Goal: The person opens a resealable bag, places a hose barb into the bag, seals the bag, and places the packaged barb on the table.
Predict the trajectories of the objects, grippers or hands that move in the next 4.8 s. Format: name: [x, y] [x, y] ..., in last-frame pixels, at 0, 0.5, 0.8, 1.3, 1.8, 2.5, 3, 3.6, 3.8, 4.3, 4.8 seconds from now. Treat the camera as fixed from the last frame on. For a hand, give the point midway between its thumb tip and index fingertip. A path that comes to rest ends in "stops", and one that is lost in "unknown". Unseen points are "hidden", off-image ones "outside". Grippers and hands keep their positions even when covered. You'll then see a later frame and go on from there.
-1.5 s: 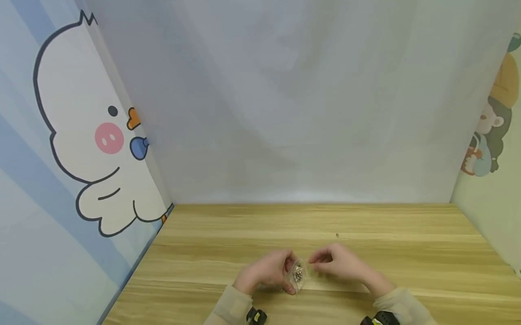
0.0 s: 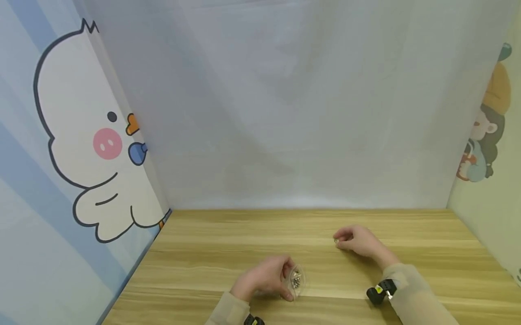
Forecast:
small metal hose barb: [336, 241] [335, 241] [334, 242] [334, 243] [334, 244] [329, 252] [314, 269] [302, 274] [301, 273] [301, 272] hidden
right hand: [327, 237] [327, 237] [327, 239] [327, 240] [327, 240] [323, 248] [308, 265] [298, 269] [298, 270] [299, 268] [297, 279]

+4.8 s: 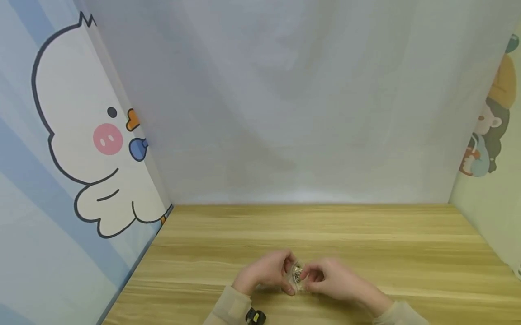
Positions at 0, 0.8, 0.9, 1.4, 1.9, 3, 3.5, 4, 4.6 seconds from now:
clear resealable bag: [296, 276] [296, 275] [295, 275] [289, 283] [294, 275] [310, 267] [320, 253] stops
left hand: [290, 273] [290, 272] [291, 272] [294, 262] [296, 250] [301, 248] [301, 232] [300, 226] [300, 225]
right hand: [297, 277] [293, 285] [293, 285] [303, 282] [314, 277] [321, 248] [326, 235] [331, 230] [330, 231]

